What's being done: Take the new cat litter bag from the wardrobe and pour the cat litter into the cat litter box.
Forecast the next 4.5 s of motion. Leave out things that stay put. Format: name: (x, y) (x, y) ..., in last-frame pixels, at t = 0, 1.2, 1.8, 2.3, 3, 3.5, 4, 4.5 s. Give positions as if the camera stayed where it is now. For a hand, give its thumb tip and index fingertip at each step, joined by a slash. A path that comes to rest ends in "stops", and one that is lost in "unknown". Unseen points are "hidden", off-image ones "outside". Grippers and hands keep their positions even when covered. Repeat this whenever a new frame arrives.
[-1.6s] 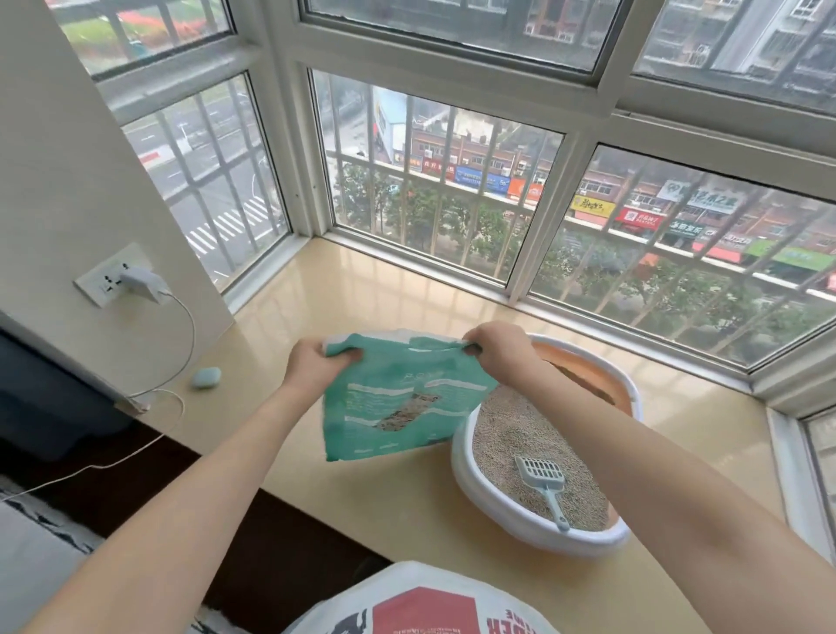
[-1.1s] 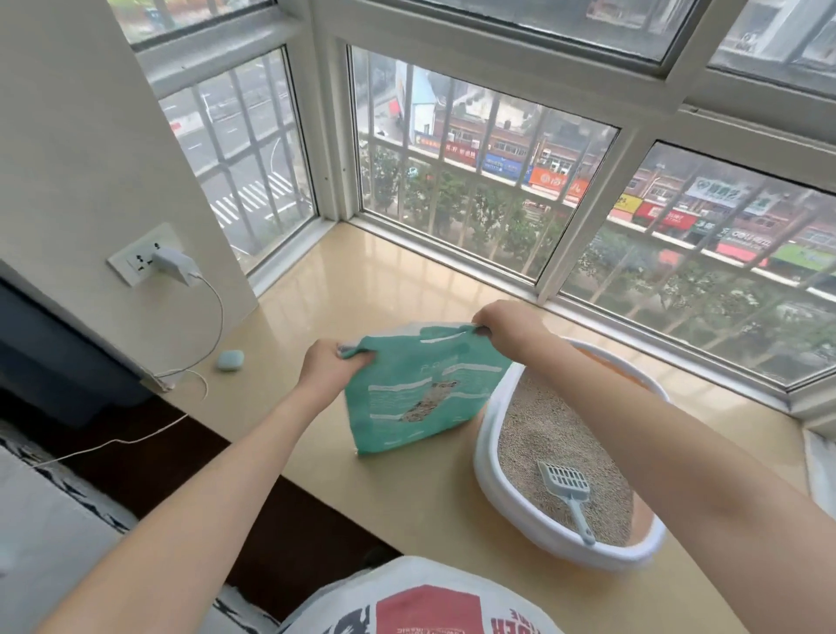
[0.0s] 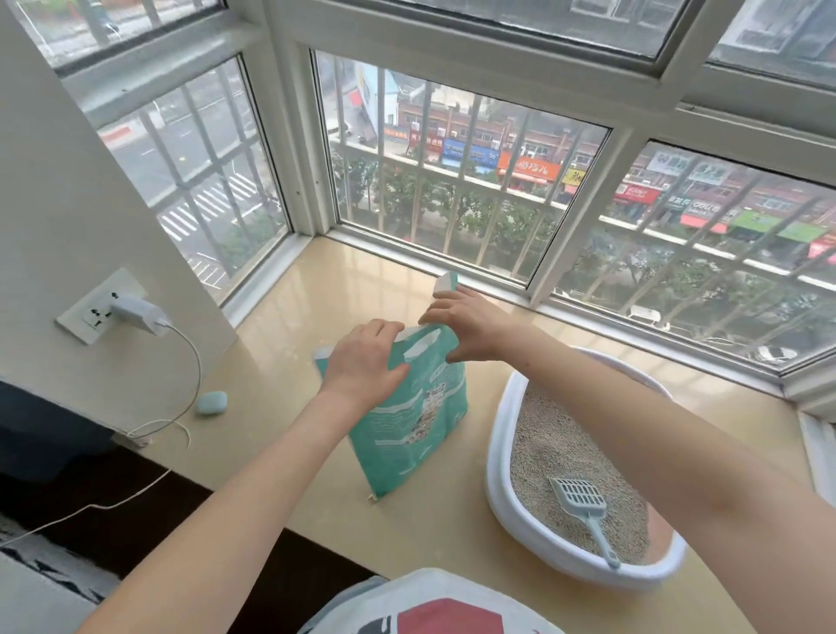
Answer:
teal and white cat litter bag: (411, 405) (426, 385) (556, 372) (557, 429) (583, 408) stops
gray-blue slotted litter scoop: (585, 510) (585, 510) (585, 510) (585, 510) (585, 510) (589, 494) (560, 443) (589, 454)
left hand: (408, 358)/(400, 321) (463, 317)/(474, 314) (560, 395)/(557, 384) (621, 492)/(640, 484) (588, 528)/(591, 513) (579, 482)/(587, 464) (558, 434)/(563, 417) (556, 433)/(567, 422)
right hand: (445, 359)/(419, 320) (522, 374)/(504, 327) (599, 426)/(580, 387) (641, 470)/(621, 439) (631, 527)/(624, 505) (610, 522)/(611, 488) (571, 465)/(581, 436) (601, 469)/(607, 449)

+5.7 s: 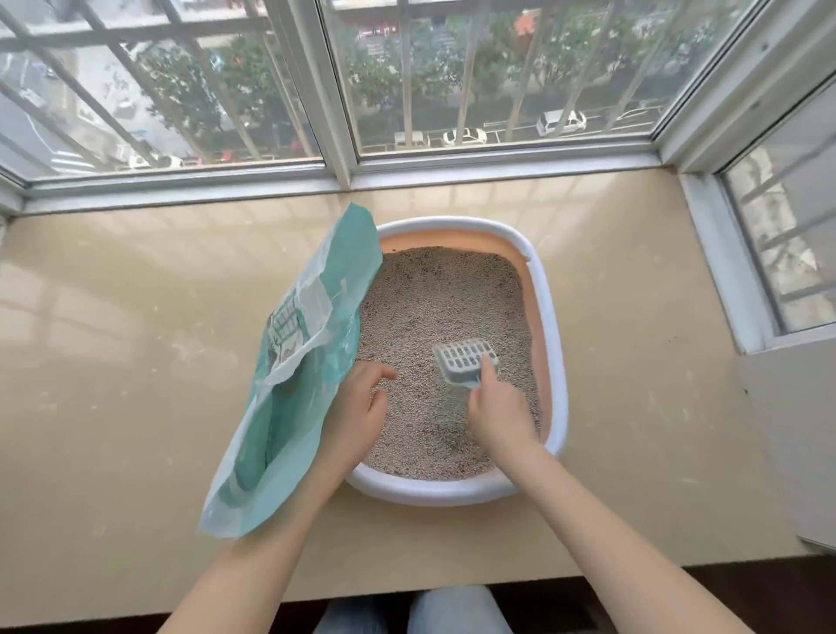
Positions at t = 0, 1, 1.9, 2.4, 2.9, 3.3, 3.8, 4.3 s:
teal and white cat litter bag: (300, 366) (300, 366) (300, 366) (300, 366) (300, 366) (300, 366) (300, 374) (221, 395)
gray-blue slotted litter scoop: (468, 365) (484, 405) (493, 424) (484, 401) (524, 360) (493, 328) (400, 342) (276, 326)
left hand: (376, 385)/(395, 369) (386, 395)/(408, 383) (389, 420)/(407, 410) (420, 428)/(438, 416) (503, 462)/(525, 437) (416, 428)/(449, 401) (266, 418)/(283, 441) (107, 457)/(130, 437)
right hand: (480, 386)/(491, 349) (493, 430)/(506, 391) (517, 424)/(495, 393) (509, 423)/(498, 379) (534, 392)/(532, 381) (461, 379)/(470, 387) (287, 410)/(345, 399) (191, 399)/(246, 397)

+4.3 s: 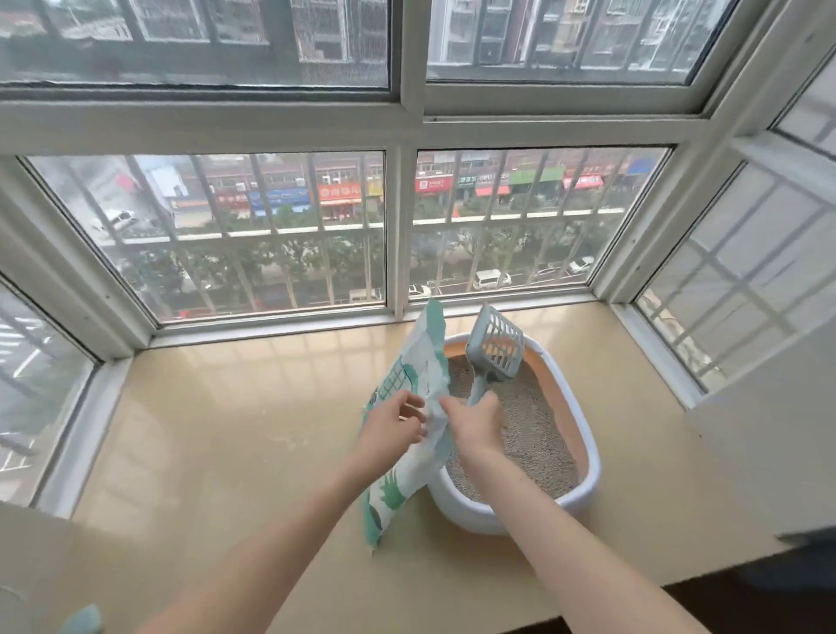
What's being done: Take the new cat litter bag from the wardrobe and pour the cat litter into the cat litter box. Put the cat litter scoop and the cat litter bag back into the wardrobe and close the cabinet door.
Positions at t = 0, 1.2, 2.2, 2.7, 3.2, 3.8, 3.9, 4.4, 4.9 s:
teal and white cat litter bag: (408, 425) (670, 589) outside outside outside hidden hidden hidden hidden
gray-blue slotted litter scoop: (492, 353) outside outside outside hidden hidden hidden hidden hidden
left hand: (409, 427)/(426, 412) (757, 529)/(704, 485) outside outside outside unknown
right hand: (445, 396)/(464, 398) outside outside outside unknown

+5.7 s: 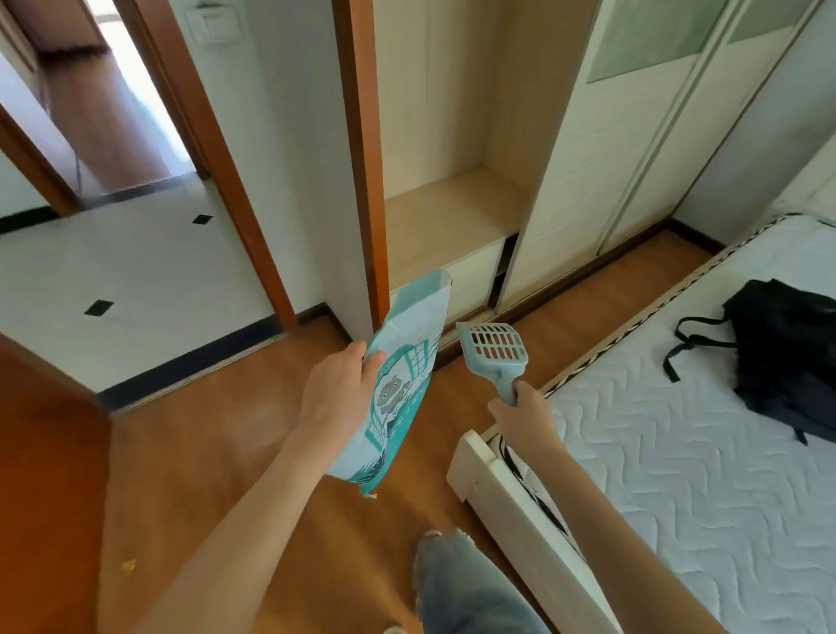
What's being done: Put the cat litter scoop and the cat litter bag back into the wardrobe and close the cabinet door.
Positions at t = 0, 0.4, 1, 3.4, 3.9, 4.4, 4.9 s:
teal and white cat litter bag: (396, 386) (416, 284) (436, 206) hidden (349, 162) (350, 173) (350, 173)
gray-blue slotted litter scoop: (495, 356) (487, 262) (481, 185) (388, 169) (382, 179) (382, 221) (377, 242)
left hand: (388, 354)/(375, 367) (409, 229)/(398, 244) (430, 156)/(423, 169) unknown
right hand: (496, 406)/(500, 405) (484, 294)/(486, 293) (479, 211)/(479, 207) (401, 182)/(403, 178) (392, 190)/(395, 188) (390, 226)/(393, 233) (385, 249)/(391, 253)

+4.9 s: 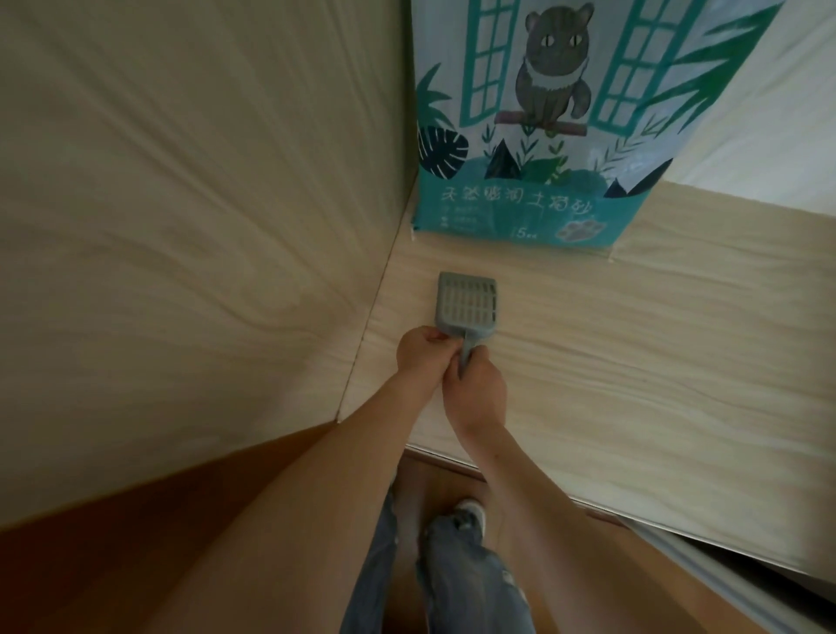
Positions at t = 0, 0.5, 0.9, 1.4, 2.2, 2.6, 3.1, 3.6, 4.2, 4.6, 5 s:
gray-blue slotted litter scoop: (466, 311) (464, 315) (460, 338) stops
left hand: (458, 349)/(459, 348) (444, 342)/(441, 339) (450, 335)/(448, 332) outside unknown
right hand: (457, 350)/(462, 366) (455, 372)/(453, 375) (487, 349)/(498, 366) outside unknown

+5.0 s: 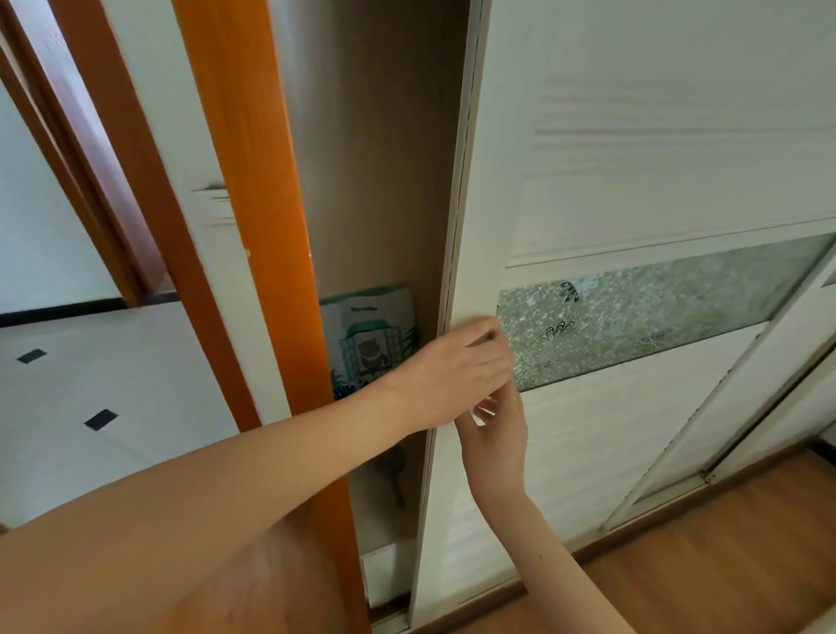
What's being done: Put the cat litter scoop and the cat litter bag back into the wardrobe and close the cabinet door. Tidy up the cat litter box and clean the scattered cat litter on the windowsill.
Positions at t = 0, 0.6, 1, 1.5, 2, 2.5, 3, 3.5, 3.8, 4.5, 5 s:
white sliding wardrobe door: (647, 311) (584, 325) (562, 332) (558, 332) (525, 337) (481, 356) (481, 356) hidden hidden hidden hidden
left hand: (480, 371)/(494, 354) (421, 380)/(429, 381) (397, 385)/(402, 386) (399, 382)/(399, 388) (395, 378)/(394, 386) (326, 525)/(327, 479) outside unknown
right hand: (453, 396)/(471, 378) (395, 416)/(411, 399) (371, 424)/(384, 409) (369, 424)/(384, 411) (378, 430)/(388, 415) (367, 517)/(355, 480) outside unknown

